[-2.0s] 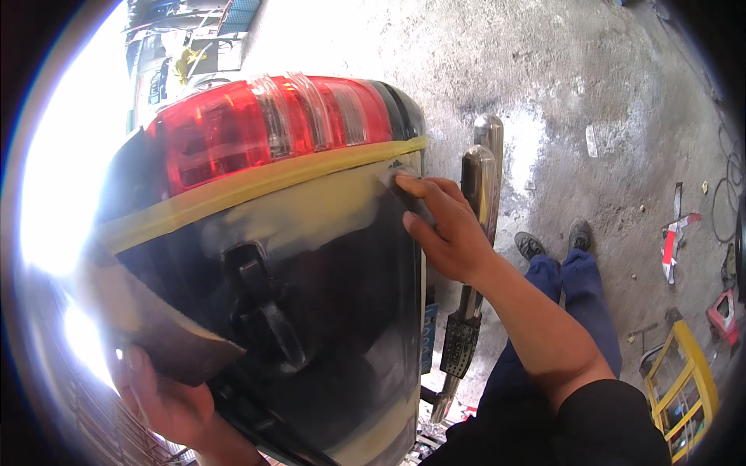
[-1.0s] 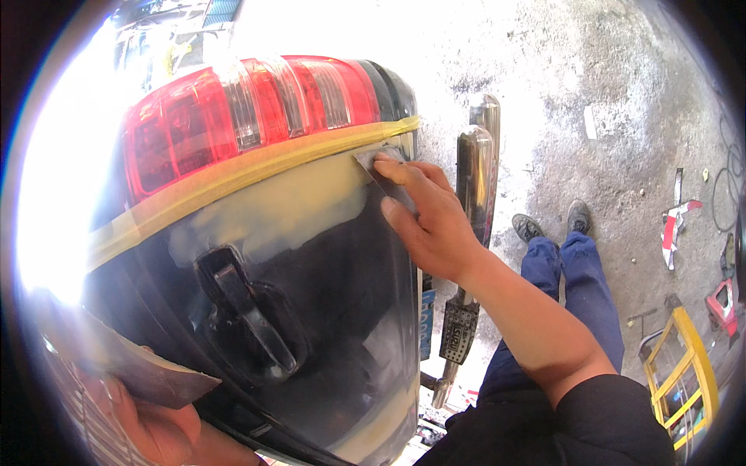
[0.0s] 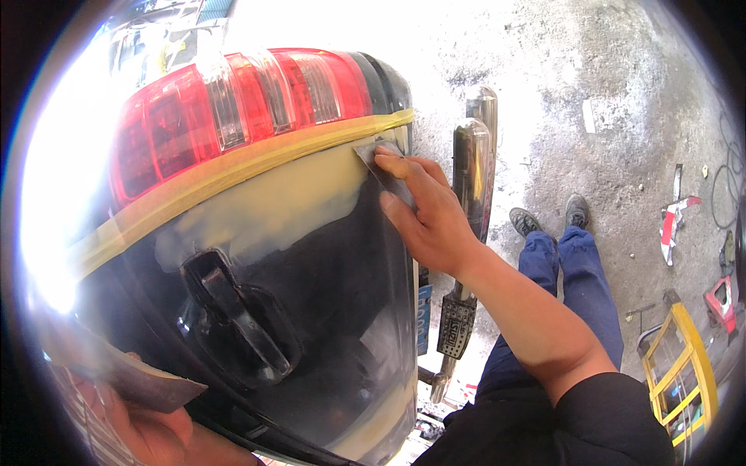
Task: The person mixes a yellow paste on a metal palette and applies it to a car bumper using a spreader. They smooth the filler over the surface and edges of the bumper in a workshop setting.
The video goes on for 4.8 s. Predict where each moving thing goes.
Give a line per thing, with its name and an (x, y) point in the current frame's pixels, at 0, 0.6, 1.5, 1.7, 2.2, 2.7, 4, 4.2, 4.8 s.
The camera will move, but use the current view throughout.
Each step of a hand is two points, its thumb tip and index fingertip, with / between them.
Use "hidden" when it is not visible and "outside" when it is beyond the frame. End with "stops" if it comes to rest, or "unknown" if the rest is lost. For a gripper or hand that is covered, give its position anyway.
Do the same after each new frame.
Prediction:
small metal spreader: (386, 170) (382, 167) (377, 173) (385, 209) (382, 178) (382, 168) (347, 205) (335, 207) (387, 171)
metal palette with yellow filler: (122, 368) (127, 371) (127, 372) (129, 376) (131, 375) (131, 368) (145, 381) (154, 395) (149, 419)
left hand: (101, 385)/(85, 353) (95, 384)/(79, 352) (90, 384)/(71, 348) (89, 385)/(68, 346) (87, 385)/(71, 351) (96, 389)/(68, 359) (118, 389)/(90, 341) (117, 392)/(88, 344) (119, 408)/(85, 360)
right hand: (393, 199)/(382, 158) (386, 199)/(376, 162) (386, 213)/(375, 170) (389, 243)/(375, 204) (390, 209)/(377, 167) (395, 203)/(379, 161) (377, 245)/(341, 223) (363, 240)/(328, 228) (410, 200)/(381, 184)

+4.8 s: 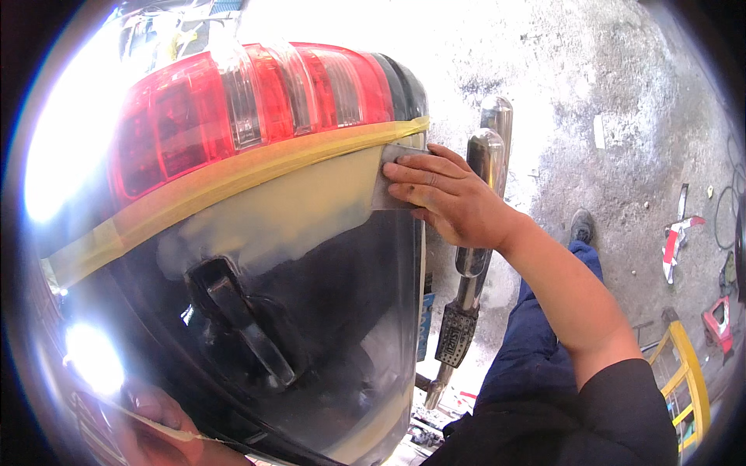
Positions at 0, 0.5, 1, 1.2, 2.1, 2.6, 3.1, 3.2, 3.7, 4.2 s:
small metal spreader: (402, 178) (406, 210) (413, 196) (419, 193) (353, 253) (367, 230) (235, 354) (195, 434) (419, 241) (284, 237)
metal palette with yellow filler: (146, 422) (144, 396) (148, 410) (152, 404) (150, 387) (143, 386) (157, 345) (126, 340) (138, 367) (140, 364)
left hand: (115, 410)/(80, 358) (108, 396)/(83, 348) (109, 404)/(83, 355) (108, 397)/(81, 350) (119, 389)/(99, 334) (116, 393)/(91, 337) (122, 367)/(128, 330) (121, 364)/(126, 330) (119, 386)/(94, 329) (116, 386)/(92, 331)
right hand: (423, 209)/(396, 192) (429, 241)/(402, 228) (442, 228)/(392, 225) (449, 226)/(401, 218) (375, 301)/(367, 249) (365, 260)/(371, 205) (308, 432)/(258, 384) (278, 464)/(218, 449) (436, 283)/(414, 225) (359, 235)/(274, 248)

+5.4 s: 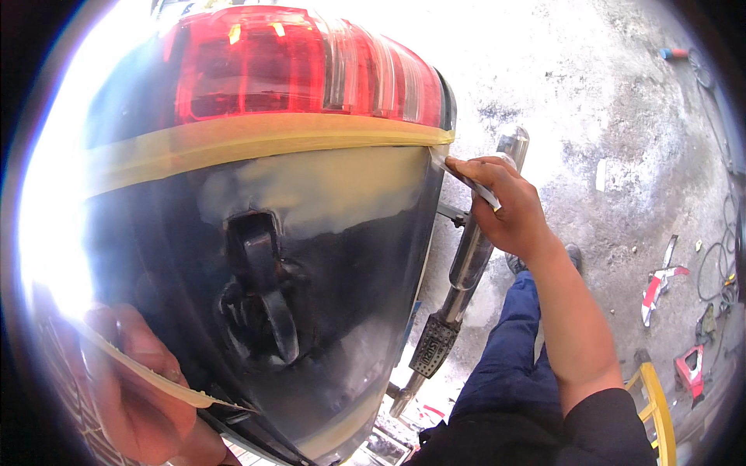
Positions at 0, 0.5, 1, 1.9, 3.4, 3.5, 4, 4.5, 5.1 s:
small metal spreader: (466, 178) (531, 242) outside outside outside outside (534, 297) (479, 224) (459, 207)
metal palette with yellow filler: (140, 367) (174, 271) (378, 452) outside outside outside (85, 247) hidden hidden
left hand: (98, 347)/(67, 266) (110, 296)/(114, 226) outside/(356, 424) outside outside outside/(238, 460) (91, 314)/(85, 297) unknown
right hand: (484, 199)/(456, 162) (540, 253)/(567, 207) outside/(504, 423) outside outside outside (548, 288)/(523, 255) (482, 203)/(463, 189) (459, 169)/(445, 174)

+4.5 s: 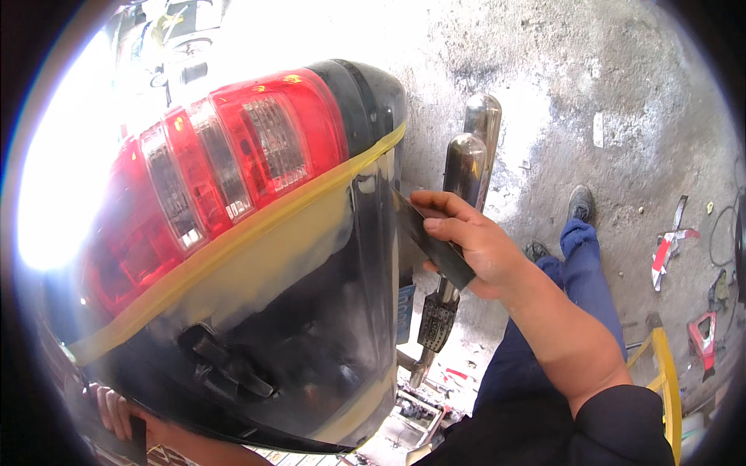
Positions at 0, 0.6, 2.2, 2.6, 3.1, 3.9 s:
small metal spreader: (431, 240) (401, 231) (361, 224) (358, 229) (389, 263) (411, 356)
metal palette with yellow filler: (103, 422) (87, 403) (87, 406) (82, 403) (85, 403) (322, 357)
left hand: (94, 408)/(100, 413) (91, 405)/(96, 409) (92, 409)/(94, 410) (91, 410)/(93, 409) (92, 415)/(94, 412) (330, 387)/(291, 352)
right hand: (429, 220)/(412, 199) (390, 193)/(387, 189) (357, 203)/(366, 196) (354, 214)/(358, 210) (385, 220)/(372, 211) (438, 398)/(414, 376)

